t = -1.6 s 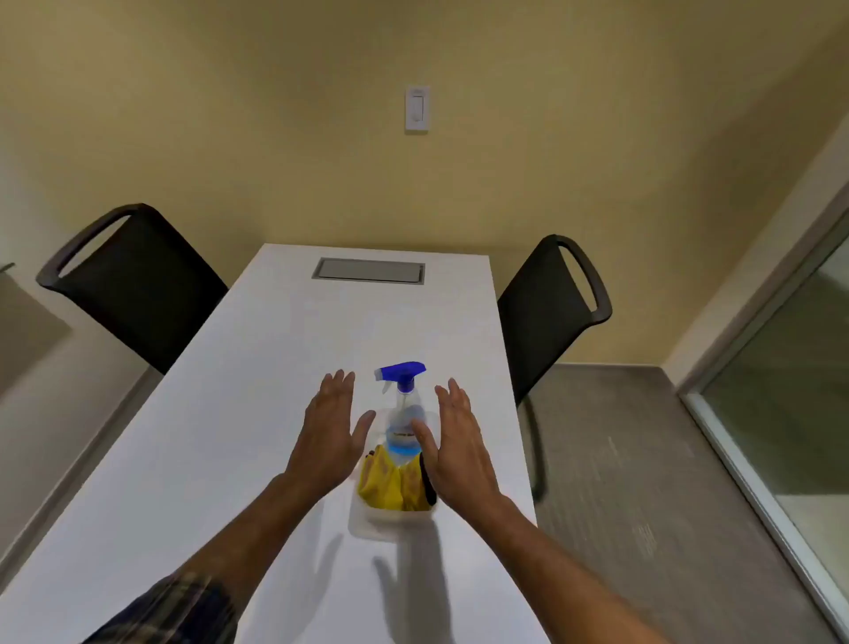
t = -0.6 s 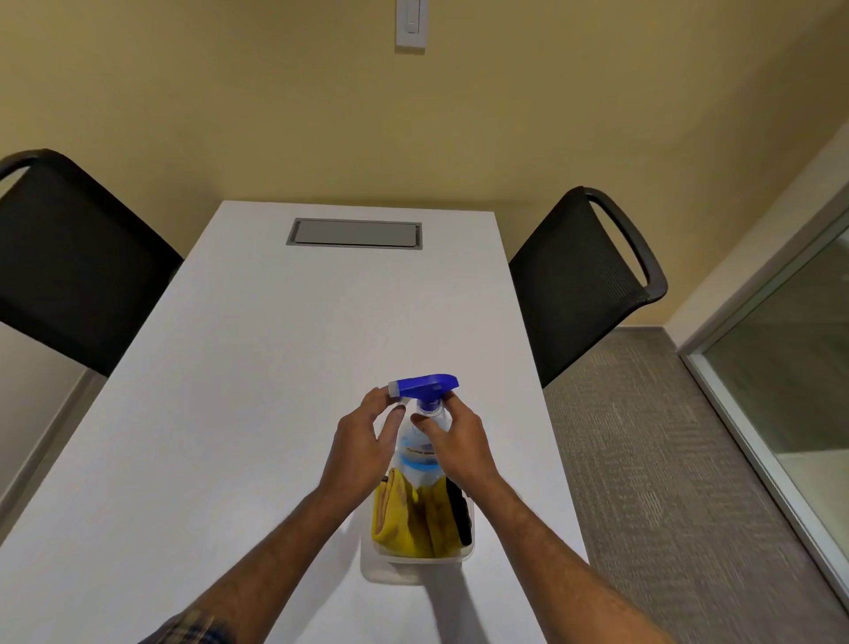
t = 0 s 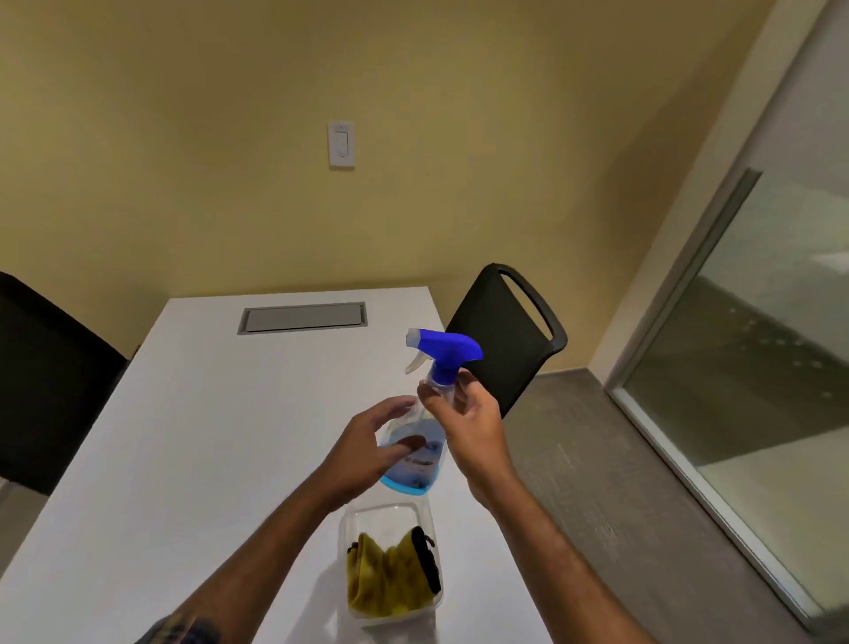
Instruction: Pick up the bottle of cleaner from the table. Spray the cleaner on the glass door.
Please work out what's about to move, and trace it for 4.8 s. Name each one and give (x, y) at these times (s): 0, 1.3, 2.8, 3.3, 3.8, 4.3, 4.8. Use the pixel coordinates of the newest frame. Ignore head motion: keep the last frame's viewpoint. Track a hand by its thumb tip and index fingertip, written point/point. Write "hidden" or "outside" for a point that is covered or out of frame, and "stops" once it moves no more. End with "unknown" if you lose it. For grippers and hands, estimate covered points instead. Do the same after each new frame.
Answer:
spray bottle of blue cleaner: (424, 418) outside hidden hidden hidden hidden hidden
left hand: (422, 436)/(418, 398) outside unknown

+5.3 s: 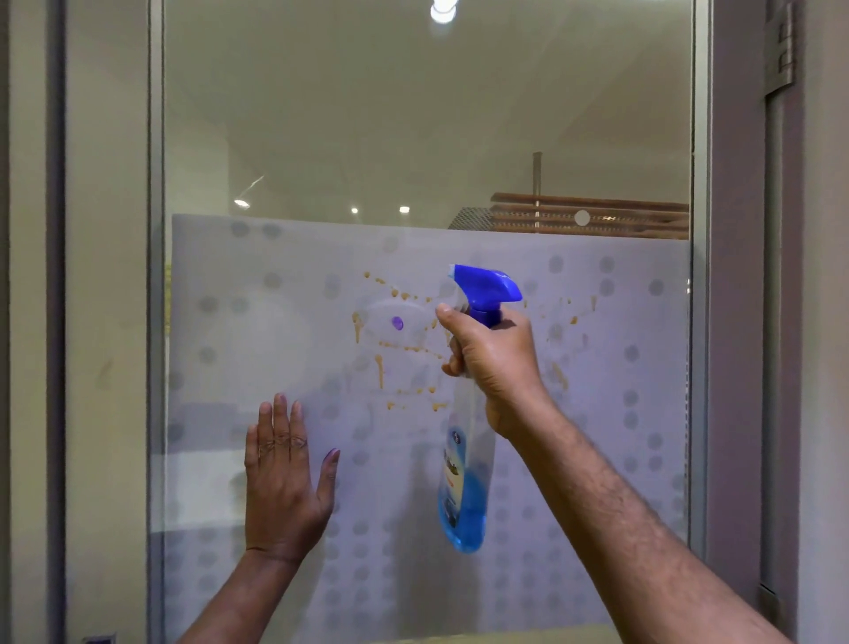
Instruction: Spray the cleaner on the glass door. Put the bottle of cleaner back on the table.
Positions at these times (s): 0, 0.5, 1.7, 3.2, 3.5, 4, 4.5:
spray bottle of blue cleaner: (470, 418) (447, 513) outside hidden hidden hidden hidden
left hand: (328, 448)/(286, 404) (330, 448)/(288, 404) outside/(547, 633) unknown
right hand: (443, 307)/(450, 317) (403, 403)/(409, 418) (559, 570)/(553, 575) unknown

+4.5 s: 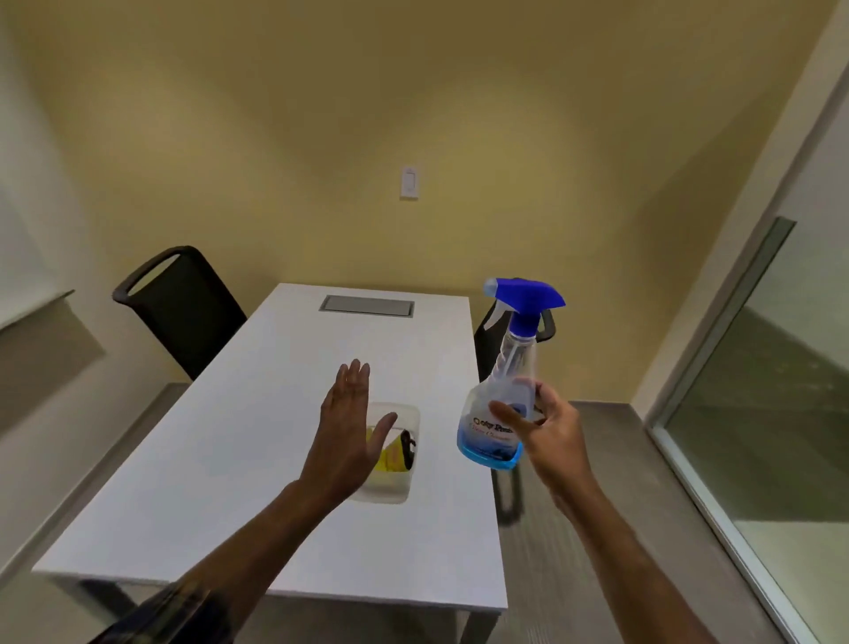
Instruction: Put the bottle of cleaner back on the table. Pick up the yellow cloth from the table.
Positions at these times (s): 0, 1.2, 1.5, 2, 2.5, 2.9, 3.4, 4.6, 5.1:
spray bottle of blue cleaner: (509, 376) (413, 327) (402, 336) (401, 356) (401, 358) (401, 346) stops
yellow cloth with black trim: (394, 453) (394, 453) (394, 453) (394, 453) (394, 453) (394, 453) (383, 453) (396, 399) (453, 338)
left hand: (392, 411)/(363, 363) (366, 370)/(355, 347) (360, 377)/(352, 355) (363, 387)/(359, 374) (368, 399)/(365, 397) (379, 426)/(368, 400) (387, 454)/(367, 411) (375, 398)/(374, 389) (440, 314)/(440, 315)
right hand: (492, 404)/(512, 381) (412, 344)/(422, 334) (401, 352)/(409, 343) (400, 373)/(408, 364) (400, 375)/(407, 365) (401, 385)/(407, 379) (389, 437)/(393, 432) (411, 392)/(409, 381) (488, 338)/(488, 343)

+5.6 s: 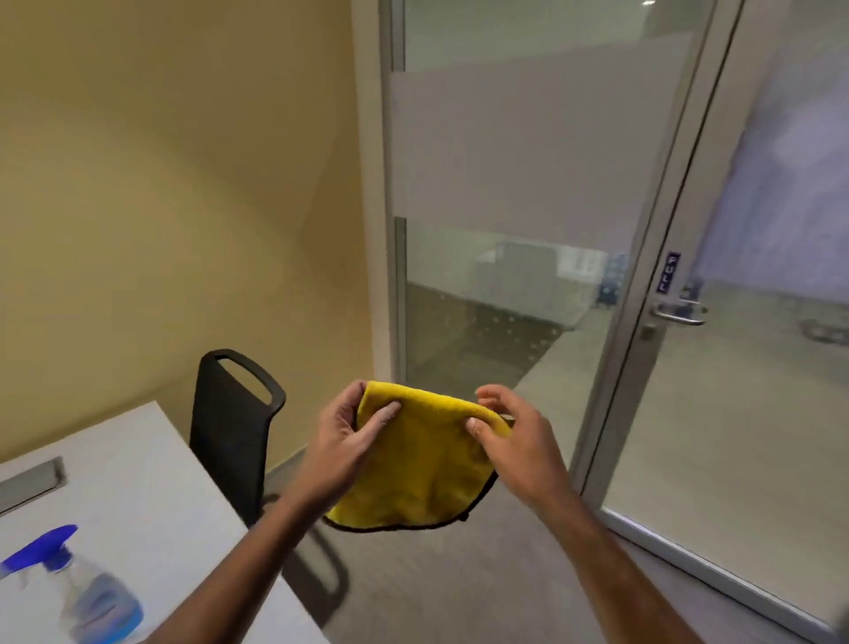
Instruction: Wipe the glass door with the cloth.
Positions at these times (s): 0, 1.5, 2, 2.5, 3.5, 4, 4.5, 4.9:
yellow cloth with black trim: (417, 458) outside outside outside outside outside outside outside
left hand: (396, 405)/(394, 409) outside (842, 208)/(820, 187) (813, 176)/(798, 151) (810, 176)/(799, 151) (803, 171)/(794, 151) (813, 172)/(797, 150) (811, 169)/(797, 149)
right hand: (469, 420)/(472, 396) outside outside outside outside outside outside outside

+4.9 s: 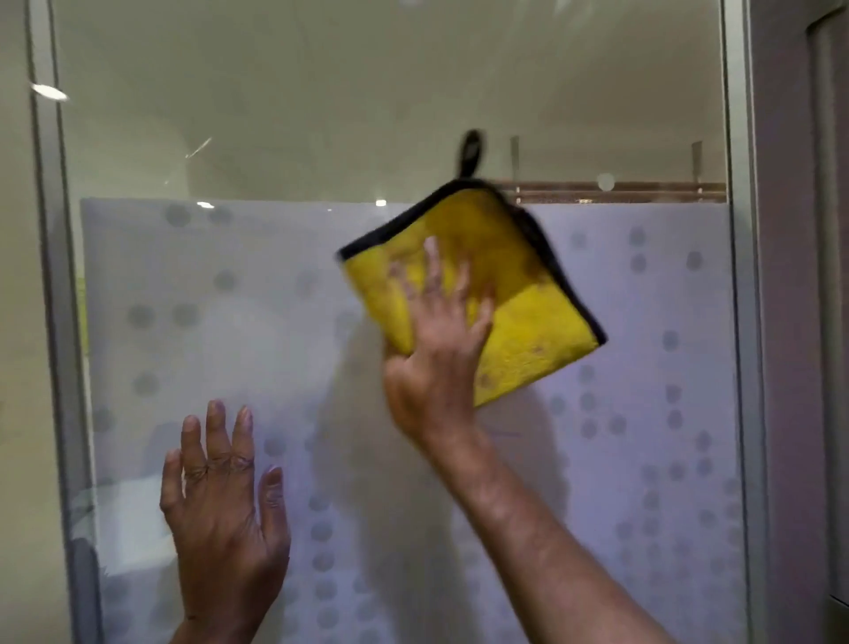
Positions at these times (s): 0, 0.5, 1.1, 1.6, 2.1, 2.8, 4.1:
yellow cloth with black trim: (471, 292) (454, 544) (593, 360) (484, 320) (406, 509) (574, 399) (624, 545)
left hand: (267, 462)/(232, 411) (273, 457)/(229, 413) (277, 458)/(232, 412) (269, 460)/(230, 413) (242, 469)/(212, 421) (265, 465)/(231, 417) (291, 461)/(238, 411)
right hand: (390, 346)/(397, 258) (520, 543)/(500, 504) (530, 332)/(562, 283) (418, 362)/(402, 250) (337, 549)/(323, 479) (522, 384)/(567, 338) (555, 538)/(582, 477)

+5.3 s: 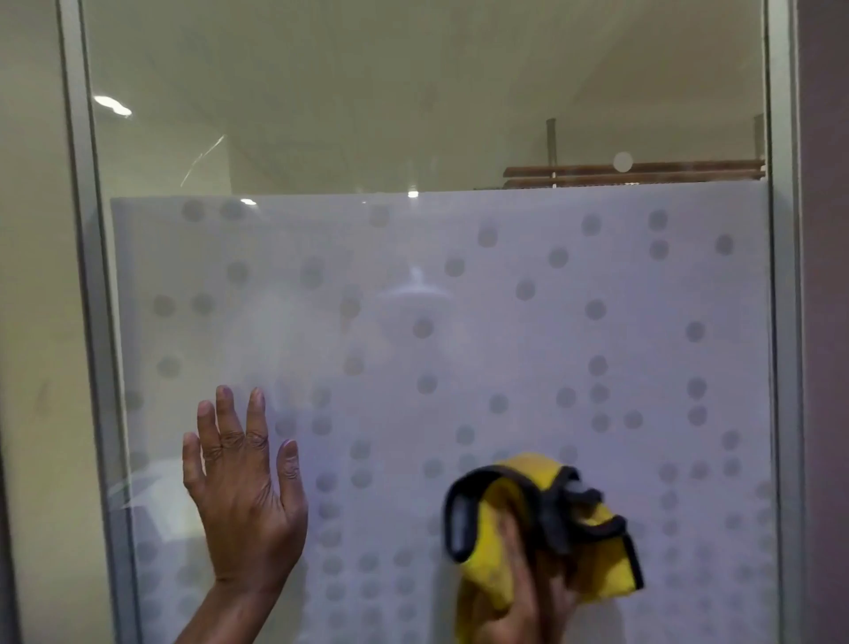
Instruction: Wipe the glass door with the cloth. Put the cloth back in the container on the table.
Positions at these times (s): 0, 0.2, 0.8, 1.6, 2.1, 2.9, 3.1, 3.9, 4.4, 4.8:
yellow cloth with black trim: (537, 542) (676, 465) (415, 312) outside hidden hidden hidden hidden hidden hidden
left hand: (280, 442)/(241, 393) (284, 442)/(245, 394) (259, 444)/(248, 389) outside unknown
right hand: (512, 525)/(498, 504) (632, 429)/(656, 425) (338, 369)/(330, 270) (252, 556)/(259, 552) unknown

